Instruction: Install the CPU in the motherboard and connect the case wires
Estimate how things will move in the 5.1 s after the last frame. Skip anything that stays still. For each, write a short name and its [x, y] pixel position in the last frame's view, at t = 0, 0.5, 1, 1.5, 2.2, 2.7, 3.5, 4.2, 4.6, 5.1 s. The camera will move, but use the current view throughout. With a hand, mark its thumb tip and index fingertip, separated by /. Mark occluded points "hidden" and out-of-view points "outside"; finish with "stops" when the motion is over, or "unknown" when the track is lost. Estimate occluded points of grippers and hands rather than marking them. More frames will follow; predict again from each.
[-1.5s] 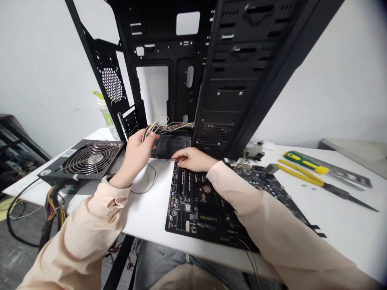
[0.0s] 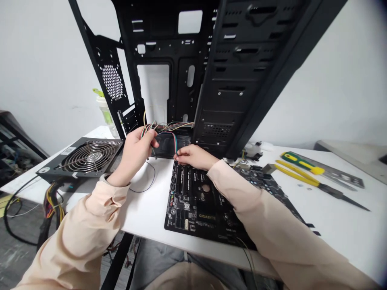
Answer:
bundle of multicolored case wires: [154, 129] [157, 129] [166, 137] [165, 133] [160, 130] [161, 134] stops
left hand: [154, 130]/[156, 137] [155, 133]/[157, 139] [173, 150]/[164, 157] [171, 146]/[164, 153] [162, 129]/[156, 138] [164, 131]/[161, 141] [159, 131]/[162, 143] [161, 134]/[163, 144] [161, 132]/[164, 142] [161, 132]/[164, 138]
right hand: [174, 159]/[173, 160] [170, 161]/[163, 163] [169, 148]/[165, 150] [168, 143]/[169, 149] [167, 153]/[171, 157] [173, 149]/[175, 149] [177, 161]/[177, 160] [178, 162]/[174, 165] [177, 164]/[172, 165] [163, 156]/[170, 160]

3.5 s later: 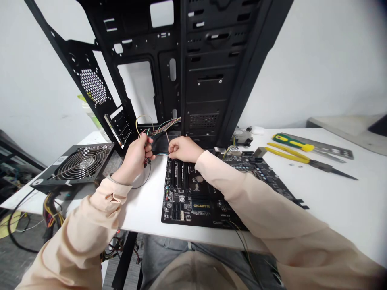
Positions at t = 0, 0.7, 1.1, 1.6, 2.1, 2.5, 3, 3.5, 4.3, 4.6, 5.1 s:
bundle of multicolored case wires: [151, 135] [151, 135] [152, 134] [152, 134] [151, 134] [155, 132] [153, 133] [150, 124] [147, 122] stops
left hand: [147, 130]/[151, 142] [150, 132]/[152, 142] [149, 131]/[153, 141] [149, 131]/[154, 136] [149, 132]/[151, 140] [163, 140]/[164, 145] [162, 139]/[157, 145] [147, 128]/[146, 121] [149, 132]/[141, 113] [141, 128]/[135, 114] [131, 122]/[129, 115]
right hand: [170, 157]/[170, 156] [170, 158]/[167, 161] [170, 160]/[166, 162] [154, 154]/[161, 157] [156, 153]/[167, 161] [160, 157]/[164, 164] [157, 139]/[163, 153] [169, 124]/[165, 137] [164, 140]/[165, 151] [167, 156]/[172, 164] [169, 160]/[171, 168]

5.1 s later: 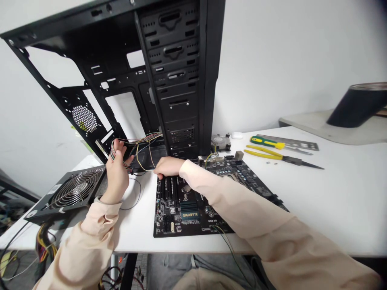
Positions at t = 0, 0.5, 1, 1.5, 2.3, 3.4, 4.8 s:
left hand: [119, 146]/[118, 139] [114, 146]/[120, 142] [112, 145]/[118, 137] [117, 145]/[125, 139] [119, 144]/[130, 143] [120, 146]/[131, 144] [116, 146]/[127, 144]
right hand: [157, 175]/[160, 182] [158, 172]/[160, 179] [153, 159]/[157, 169] [147, 151]/[149, 164] [151, 173]/[154, 166] [158, 178]/[159, 177] [158, 178]/[154, 179]

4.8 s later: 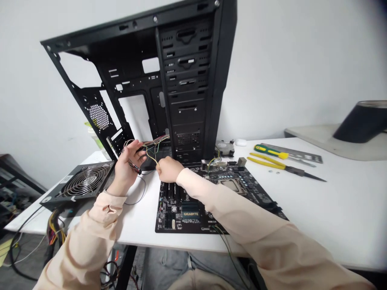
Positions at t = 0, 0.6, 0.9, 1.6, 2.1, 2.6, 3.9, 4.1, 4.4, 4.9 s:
bundle of multicolored case wires: [144, 145] [144, 142] [144, 148] [145, 145] [142, 146] [145, 150] [148, 152] [149, 151] [149, 152] [152, 154]
left hand: [127, 143]/[136, 142] [126, 148]/[143, 147] [148, 160]/[152, 150] [147, 155]/[144, 141] [145, 153]/[139, 140] [155, 159]/[154, 163] [160, 170]/[153, 170] [160, 170]/[154, 170] [161, 173]/[155, 172] [160, 178]/[156, 178]
right hand: [162, 177]/[158, 178] [144, 154]/[148, 163] [142, 155]/[149, 166] [165, 120]/[158, 123] [161, 128]/[150, 125] [150, 157]/[148, 156] [159, 174]/[156, 167] [160, 173]/[156, 167] [162, 174]/[157, 169] [169, 179]/[165, 180]

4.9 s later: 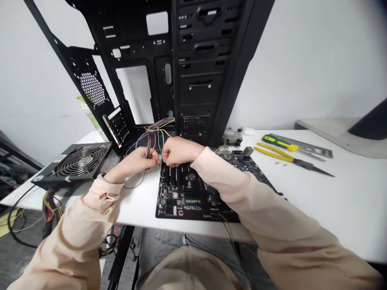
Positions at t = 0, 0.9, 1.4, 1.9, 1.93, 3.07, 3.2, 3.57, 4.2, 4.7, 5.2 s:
bundle of multicolored case wires: [153, 137] [153, 140] [154, 139] [155, 140] [155, 140] [155, 140] [155, 140] [156, 140] [152, 137] [147, 131] [144, 131]
left hand: [161, 163]/[157, 163] [159, 168]/[157, 168] [162, 167]/[157, 166] [162, 167]/[158, 167] [162, 167]/[157, 167] [161, 167]/[158, 169] [162, 167]/[159, 169] [165, 168]/[160, 171] [159, 154]/[158, 157] [141, 138]/[145, 138] [137, 137]/[141, 136]
right hand: [170, 164]/[166, 166] [167, 159]/[164, 159] [165, 159]/[160, 161] [166, 162]/[160, 162] [166, 162]/[161, 162] [164, 162]/[161, 163] [165, 162]/[161, 162] [165, 164]/[160, 161] [160, 161]/[161, 164] [159, 135]/[160, 145] [157, 142]/[154, 143]

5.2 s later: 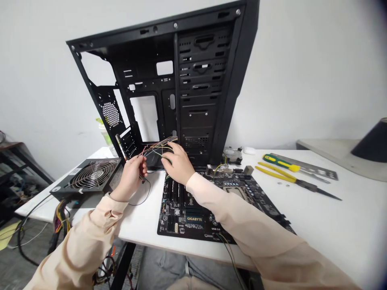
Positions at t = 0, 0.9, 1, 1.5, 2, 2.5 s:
left hand: [145, 154]/[148, 153] [147, 154]/[149, 154] [147, 155]/[150, 154] [147, 155]/[151, 154] [154, 161]/[156, 161] [157, 163]/[159, 165]
right hand: [162, 159]/[159, 160] [166, 150]/[164, 146] [166, 153]/[165, 147] [175, 144]/[165, 137] [154, 166]/[158, 174] [161, 151]/[161, 155]

